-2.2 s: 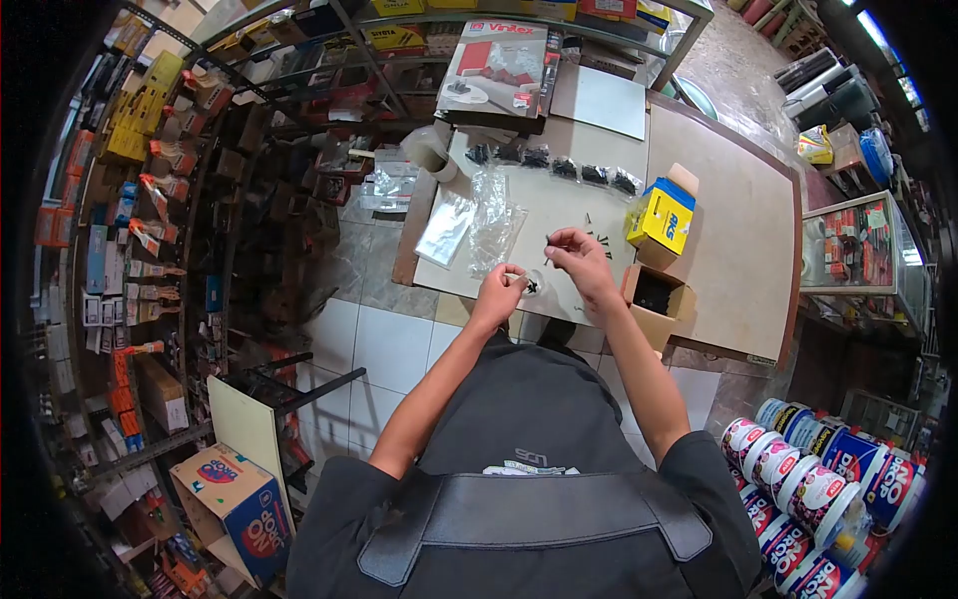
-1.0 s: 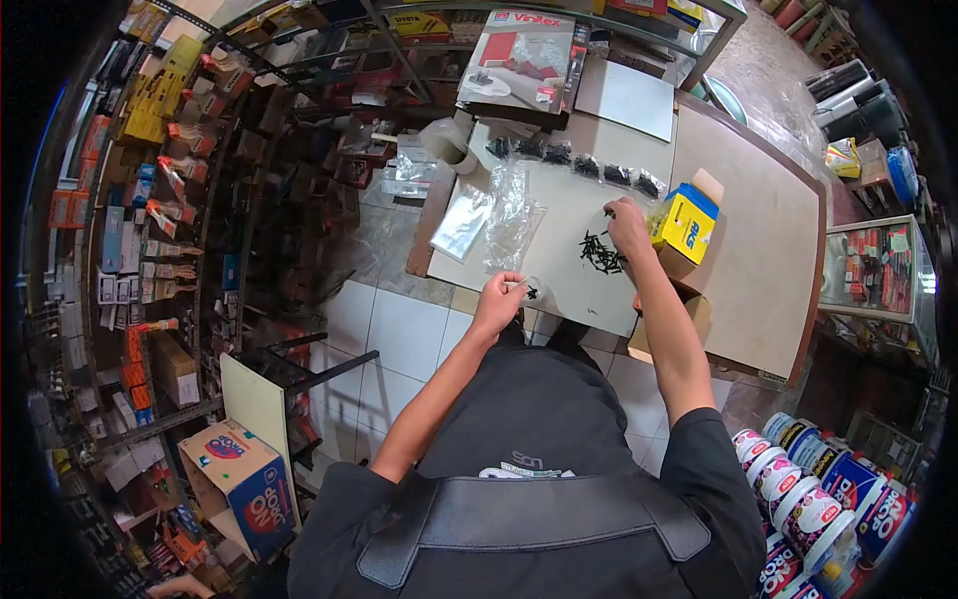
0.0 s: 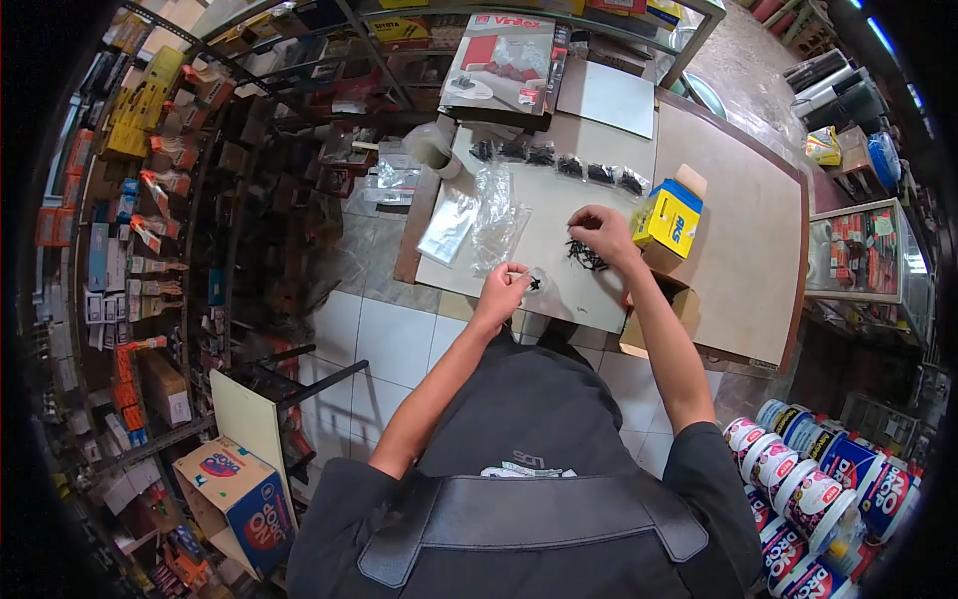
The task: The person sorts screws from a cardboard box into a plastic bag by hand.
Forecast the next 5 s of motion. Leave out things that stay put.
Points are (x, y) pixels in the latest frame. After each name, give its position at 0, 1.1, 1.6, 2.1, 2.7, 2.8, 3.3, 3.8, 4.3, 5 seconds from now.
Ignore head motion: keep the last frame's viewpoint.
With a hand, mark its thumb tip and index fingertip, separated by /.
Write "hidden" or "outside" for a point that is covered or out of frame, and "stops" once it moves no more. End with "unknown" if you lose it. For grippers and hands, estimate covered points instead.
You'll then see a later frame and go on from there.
right hand: (574, 230)/(575, 225) (580, 237)/(570, 223) (586, 239)/(586, 232) (562, 247)/(564, 240) (567, 254)/(560, 239) (588, 243)/(580, 228) (580, 249)/(571, 238) (586, 246)/(582, 240) (590, 247)/(588, 236) (595, 236)/(596, 233)

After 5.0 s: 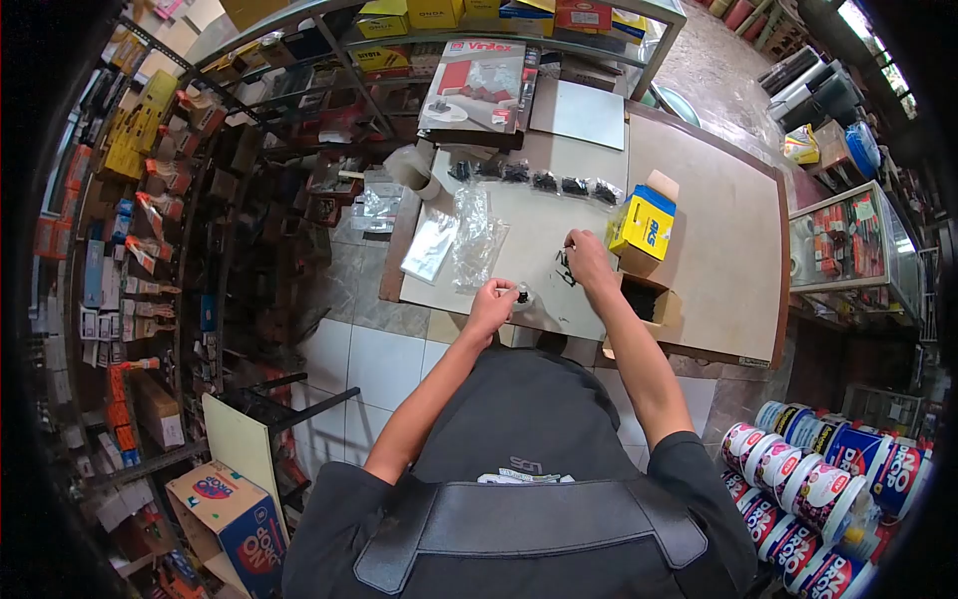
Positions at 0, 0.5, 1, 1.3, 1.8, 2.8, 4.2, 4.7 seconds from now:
pinch of black screws: (567, 244) (570, 249) (538, 273) (529, 284) hidden hidden hidden hidden
right hand: (570, 245)/(571, 242) (579, 255)/(575, 246) (533, 279)/(535, 270) (532, 289)/(531, 277) (572, 254)/(561, 245) (555, 253)/(557, 248) (574, 259)/(569, 250) (569, 264)/(575, 254)

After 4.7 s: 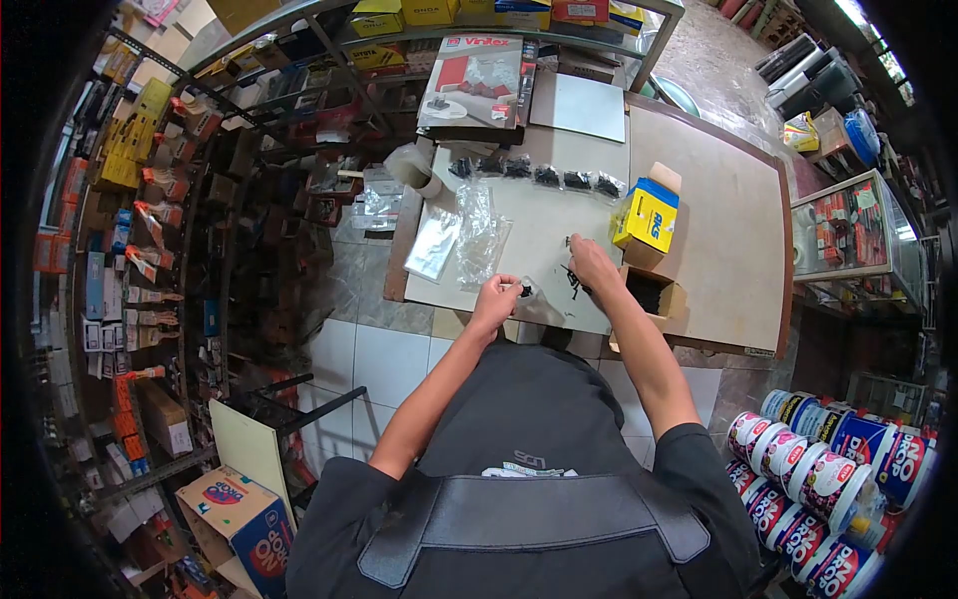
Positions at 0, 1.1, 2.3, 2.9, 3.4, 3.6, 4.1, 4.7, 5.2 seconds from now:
small clear plastic bag of screws: (527, 291) (530, 291) (528, 287) (525, 278) (527, 271) (527, 269) (526, 268) (529, 270) (526, 277)
pinch of black screws: (570, 247) (537, 277) hidden hidden hidden hidden hidden hidden hidden
pinch of black screws: hidden hidden (569, 240) (554, 244) (532, 255) hidden hidden hidden hidden
pinch of black screws: hidden hidden hidden hidden hidden hidden (565, 233) (566, 257) (549, 259)
left hand: (522, 284)/(519, 283) (527, 285)/(524, 285) (523, 279)/(520, 278) (520, 271)/(517, 271) (523, 264)/(521, 264) (522, 262)/(519, 261) (520, 262)/(518, 262) (523, 264)/(521, 264) (522, 272)/(520, 272)
right hand: (574, 259)/(579, 249) (545, 274)/(542, 270) (575, 242)/(576, 234) (566, 246)/(565, 244) (538, 260)/(536, 248) (546, 246)/(541, 237) (577, 238)/(568, 231) (568, 263)/(569, 259) (556, 261)/(556, 257)

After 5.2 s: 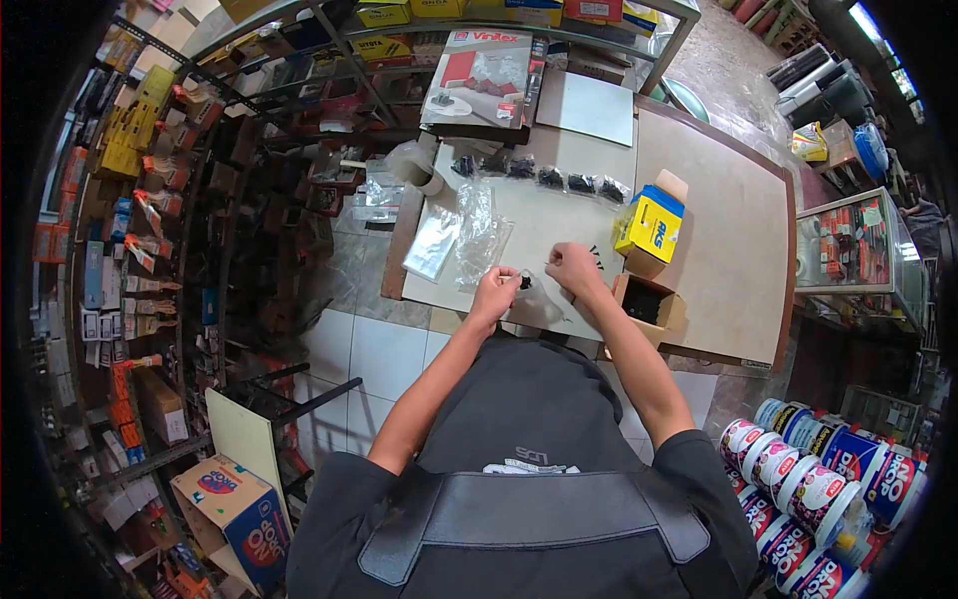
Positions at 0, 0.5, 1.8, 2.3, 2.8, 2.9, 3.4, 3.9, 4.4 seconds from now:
small clear plastic bag of screws: (525, 282) (522, 291) (518, 302) (526, 296) (518, 296) (517, 297) (519, 299) (527, 299) (529, 300)
pinch of black screws: (549, 264) (524, 283) hidden hidden hidden hidden hidden hidden hidden
pinch of black screws: hidden hidden (588, 250) (531, 285) hidden hidden hidden hidden hidden
pinch of black screws: hidden hidden hidden hidden hidden hidden (589, 268) (551, 281) (532, 295)
left hand: (521, 277)/(519, 277) (520, 286)/(517, 284) (513, 297)/(510, 295) (520, 291)/(517, 290) (511, 291)/(508, 289) (511, 292)/(508, 290) (512, 294)/(509, 292) (523, 293)/(520, 290) (531, 292)/(527, 289)
right hand: (556, 266)/(557, 262) (527, 290)/(529, 280) (592, 253)/(594, 249) (538, 287)/(535, 281) (579, 275)/(575, 260) (592, 276)/(592, 257) (598, 271)/(597, 264) (553, 286)/(556, 279) (534, 302)/(543, 293)

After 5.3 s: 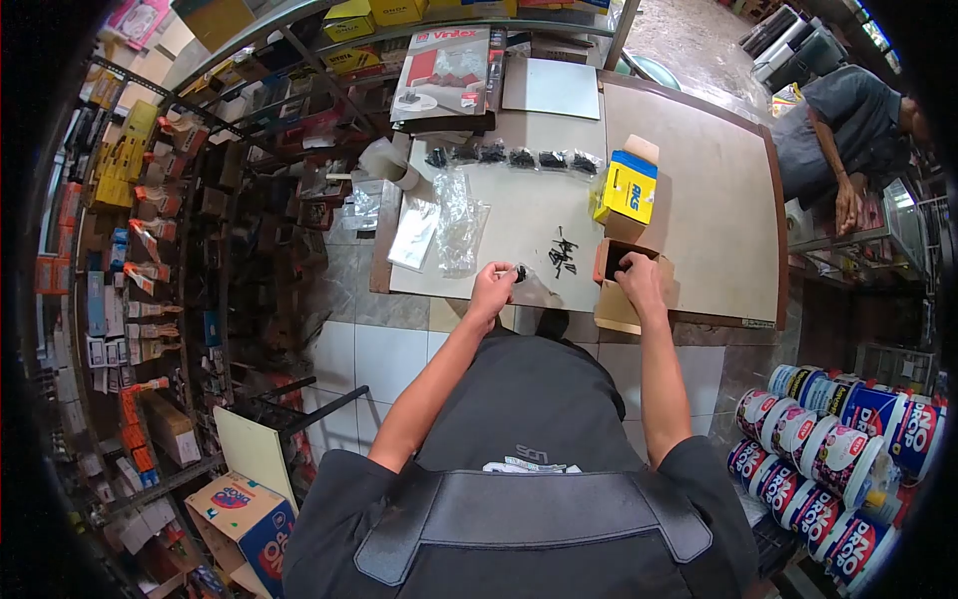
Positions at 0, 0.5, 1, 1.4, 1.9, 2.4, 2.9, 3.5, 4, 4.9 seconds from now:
small clear plastic bag of screws: (522, 277) (525, 275) (534, 271) (539, 268) (542, 267) (537, 272) (529, 272) (507, 269) (500, 259) (498, 254)
pinch of black screws: hidden hidden hidden hidden (594, 262) (542, 264) hidden hidden hidden hidden
left hand: (516, 272)/(513, 269) (520, 270)/(517, 269) (530, 265)/(526, 264) (536, 263)/(532, 261) (538, 263)/(533, 259) (537, 268)/(534, 266) (524, 269)/(522, 265) (502, 266)/(501, 264) (493, 255)/(492, 254) (492, 250)/(491, 249)
right hand: (622, 274)/(626, 264) (619, 270)/(624, 264) (620, 262)/(624, 260) (631, 254)/(631, 257) (600, 255)/(602, 260) (546, 265)/(552, 264) (613, 237)/(615, 237) (615, 251)/(624, 242) (563, 221)/(566, 216) (546, 232)/(550, 228)

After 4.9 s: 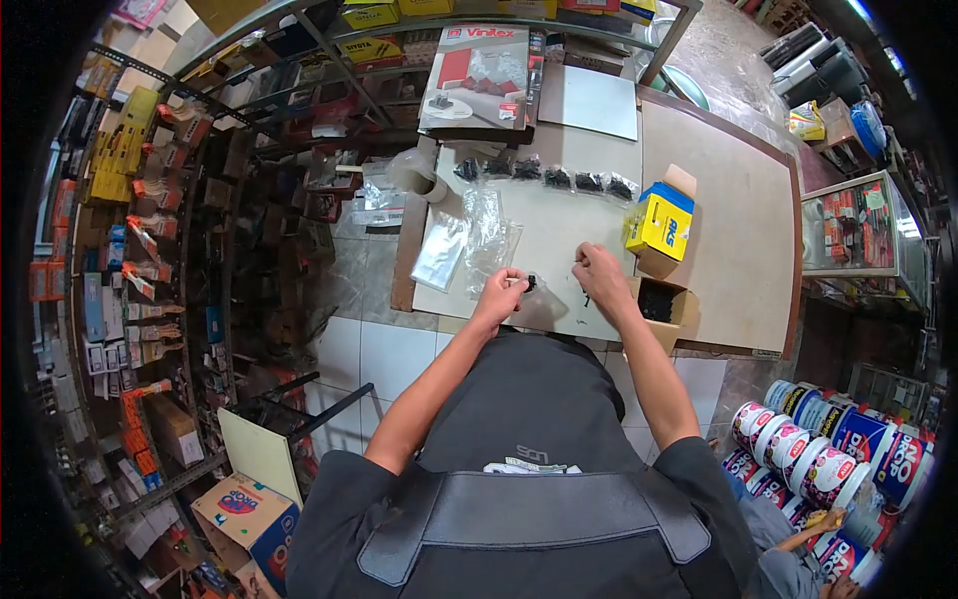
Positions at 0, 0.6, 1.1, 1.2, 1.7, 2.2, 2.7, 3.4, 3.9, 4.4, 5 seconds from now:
small clear plastic bag of screws: (533, 285) (538, 287) (540, 301) (538, 303) stops
pinch of black screws: (579, 261) (544, 278) hidden hidden hidden hidden hidden hidden hidden hidden hidden
pinch of black screws: hidden hidden hidden hidden (593, 262) (582, 268) (549, 284) (542, 299) hidden hidden hidden
pinch of black screws: hidden hidden hidden hidden hidden hidden hidden hidden (589, 255) (579, 273) (552, 281)
left hand: (528, 281)/(525, 278) (537, 286)/(535, 283) (535, 297)/(533, 295) (532, 298)/(530, 295) (527, 302)/(525, 300) (528, 308)/(526, 305) (531, 304)/(529, 302) stops
right hand: (582, 265)/(586, 260) (547, 292)/(550, 280) (607, 275)/(609, 262) (604, 273)/(605, 262) (590, 268)/(596, 260) (582, 268)/(588, 262) (549, 291)/(552, 284) (550, 306)/(551, 296) (596, 262)/(591, 250) (579, 273)/(583, 268) (552, 285)/(556, 279)

